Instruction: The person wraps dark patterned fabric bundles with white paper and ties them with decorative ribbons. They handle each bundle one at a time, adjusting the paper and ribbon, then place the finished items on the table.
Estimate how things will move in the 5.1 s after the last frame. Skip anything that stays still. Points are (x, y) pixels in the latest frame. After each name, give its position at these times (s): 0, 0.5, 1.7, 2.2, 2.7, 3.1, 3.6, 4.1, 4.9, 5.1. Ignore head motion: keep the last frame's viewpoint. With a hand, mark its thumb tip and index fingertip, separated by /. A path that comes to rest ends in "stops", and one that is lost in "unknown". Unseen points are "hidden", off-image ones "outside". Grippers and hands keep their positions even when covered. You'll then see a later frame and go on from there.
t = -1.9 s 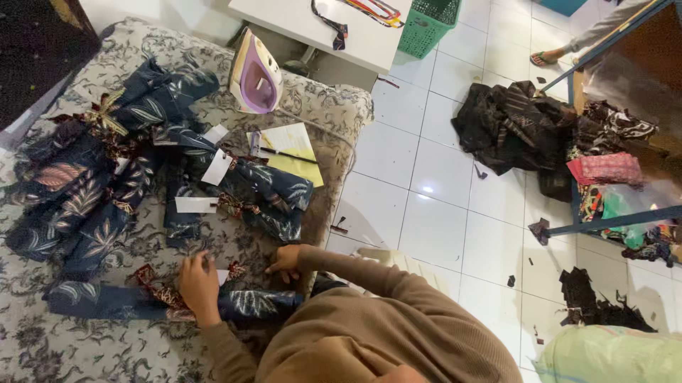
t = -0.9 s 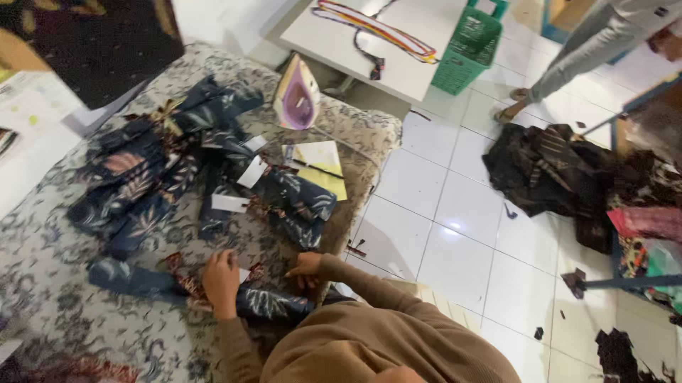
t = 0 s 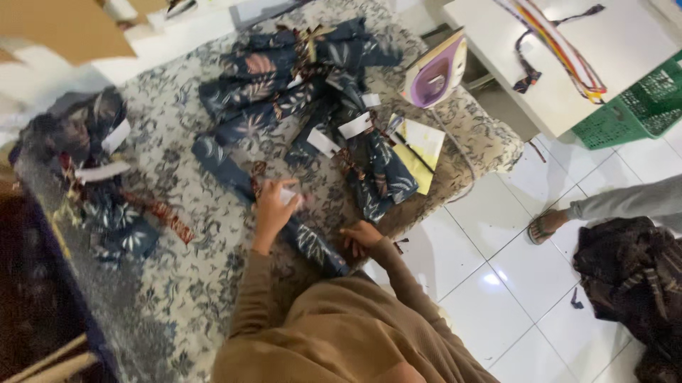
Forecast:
bent navy fabric roll with white tag: (347, 163) (347, 163) (350, 188) (328, 193) (333, 191) (341, 183) (341, 182) (341, 181) (331, 188) (329, 192)
left hand: (295, 196)/(290, 183) (275, 222)/(264, 207) (295, 220)/(292, 210) stops
right hand: (342, 228)/(347, 245) (344, 226)/(350, 242) (346, 202)/(347, 184) (309, 196)/(313, 171) (323, 197)/(314, 194) (334, 184)/(333, 189) (337, 181)/(339, 189) (337, 183)/(339, 188) (323, 204)/(324, 174) (332, 211)/(334, 178)

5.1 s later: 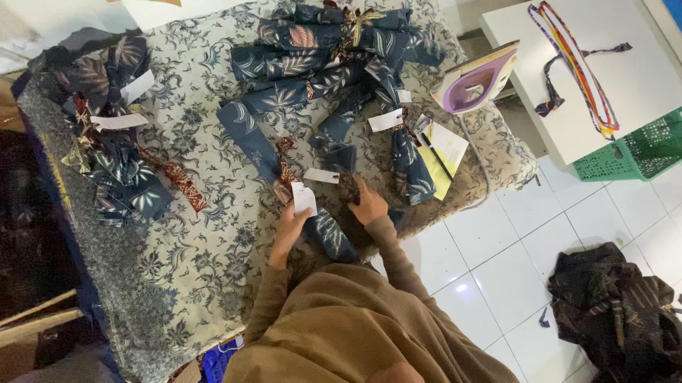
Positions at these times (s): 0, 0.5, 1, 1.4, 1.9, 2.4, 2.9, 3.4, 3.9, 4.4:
bent navy fabric roll with white tag: (350, 185) (353, 162) (353, 162) (353, 162) (353, 162) (353, 162) (359, 155) (361, 148) (369, 147) (369, 147)
navy leaf-print fabric roll with white tag: (402, 127) (404, 128) (393, 155) (391, 151) (392, 159) (391, 158) (396, 154) stops
navy fabric roll with pale leaf print: (309, 87) (309, 87) (309, 87) (309, 87) (309, 87) (309, 87) (309, 87) (309, 87) (309, 87) (320, 99)
right hand: (350, 205)/(359, 172) (391, 164)/(412, 139) (398, 182)/(409, 175) (385, 161)/(397, 147) (390, 165)/(412, 151) (390, 164)/(411, 150) (331, 174)/(337, 151) (325, 136)/(332, 113) (327, 135)/(333, 116) (312, 112)/(308, 84)

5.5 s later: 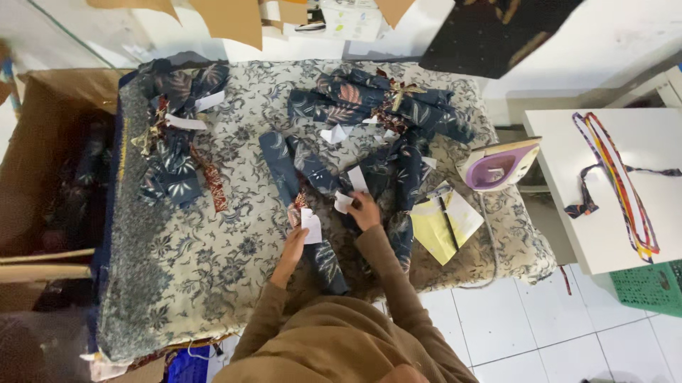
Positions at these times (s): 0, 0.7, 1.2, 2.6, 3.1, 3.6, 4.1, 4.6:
navy leaf-print fabric roll with red tie: (299, 213) (301, 212) (300, 214) (301, 212) (298, 232) (299, 224) stops
navy fabric roll with pale leaf print: (346, 199) (343, 196) (342, 197) (338, 188) (304, 219) stops
left hand: (310, 224)/(311, 223) (307, 225)/(311, 222) (308, 225)/(311, 220) (298, 227)/(302, 223) (294, 224)/(304, 227) (303, 224)/(305, 226) stops
right hand: (344, 204)/(351, 192) (359, 213)/(363, 215) (358, 212)/(356, 209) (355, 222)/(358, 196) (319, 255)/(318, 223) (359, 194)/(363, 181) (380, 159)/(383, 159) (385, 148)/(389, 139)

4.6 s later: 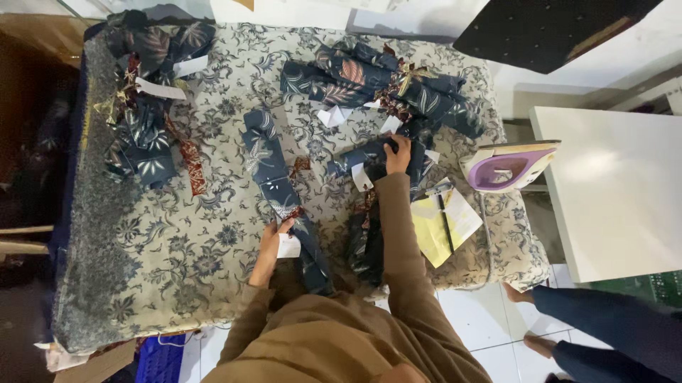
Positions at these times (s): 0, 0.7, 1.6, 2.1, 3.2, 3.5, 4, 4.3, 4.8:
navy leaf-print fabric roll with red tie: (283, 213) (284, 217) (282, 226) (229, 220) (215, 237) stops
navy fabric roll with pale leaf print: (288, 209) (288, 211) (286, 216) (222, 203) (215, 223) stops
dark navy fabric roll with white tag: (390, 146) (390, 148) (295, 226) (247, 235) (229, 244) stops
small thread snips: (440, 188) (440, 188) (440, 188) (440, 188) (442, 198) (433, 209) (483, 188) (505, 202) (520, 227)
left hand: (290, 221)/(289, 221) (293, 224)/(280, 214) (286, 209)/(268, 195) (244, 227)/(226, 209) (146, 253)/(114, 247) (38, 349)/(4, 364) outside (47, 371)/outside outside
right hand: (387, 141)/(393, 132) (381, 140)/(404, 128) (286, 238)/(290, 206) (254, 265)/(265, 218) (437, 223)/(440, 199) (432, 209)/(434, 202) (468, 188)/(481, 181) (485, 206)/(515, 197) (499, 229)/(517, 225)

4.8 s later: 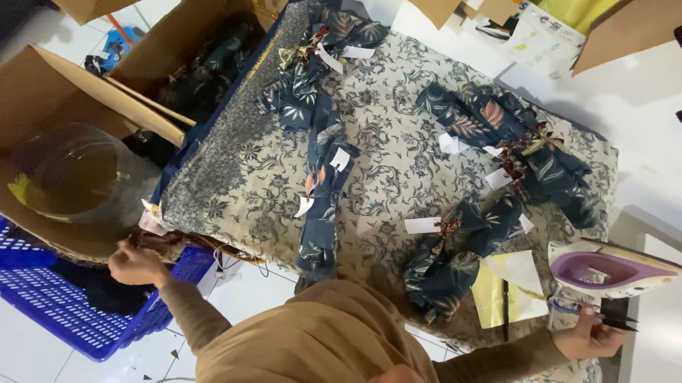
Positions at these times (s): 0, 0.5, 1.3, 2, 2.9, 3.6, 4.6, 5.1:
dark navy fabric roll with white tag: (326, 202) (326, 202) (326, 202) (326, 202) (326, 202) (326, 202) (341, 197) (330, 200)
small thread snips: (610, 318) (411, 248) (414, 248) (423, 249) (398, 236) (492, 260) (499, 274) (499, 274)
red batik ribbon: (144, 247) (327, 170) (380, 249) (387, 228) (396, 217) (387, 225) (439, 212) (366, 196)
left hand: (110, 239)/(125, 251) (365, 220)/(372, 179) (390, 266)/(405, 227) (386, 255)/(400, 256) (399, 228)/(425, 212) (392, 243)/(421, 231) (336, 192)/(308, 162) (326, 198)/(304, 187)
right hand: (592, 306)/(615, 310) (440, 228)/(431, 225) (411, 235)/(410, 222) (419, 244)/(414, 233) (407, 241)/(398, 240) (481, 256)/(508, 245) (436, 211)/(436, 220) (368, 202)/(370, 202)

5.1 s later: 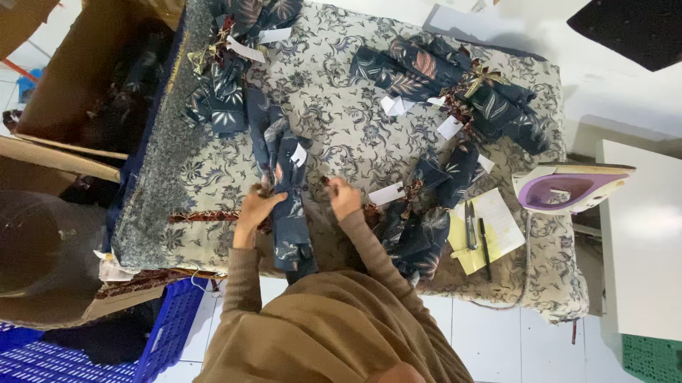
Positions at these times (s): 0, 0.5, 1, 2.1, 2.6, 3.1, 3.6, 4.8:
navy leaf-print fabric roll with red tie: (279, 186) (305, 200) (341, 194) (343, 200) (347, 207) (348, 204) (348, 202) (343, 201)
navy fabric roll with pale leaf print: (282, 179) (308, 189) (348, 187) (352, 193) (356, 198) (354, 197) (355, 196) (350, 193)
dark navy fabric roll with white tag: (291, 197) (313, 202) (351, 203) (351, 207) (354, 213) (352, 211) (353, 209) (347, 207)
red batik ribbon: (326, 183) (317, 195) (308, 208) (325, 180) (359, 211) (355, 204) (335, 187) (333, 190)
left hand: (285, 196)/(261, 189) (304, 201)/(301, 187) (309, 188)/(320, 201) (321, 166)/(320, 156) (348, 207)/(356, 208) (352, 212)/(365, 199) (347, 188)/(340, 188) (343, 191)/(343, 187)
right hand: (330, 189)/(332, 188) (325, 185)/(304, 186) (354, 203)/(344, 203) (351, 209)/(350, 220) (369, 222)/(374, 217) (360, 194)/(357, 178) (348, 203)/(352, 189) (340, 207)/(356, 196)

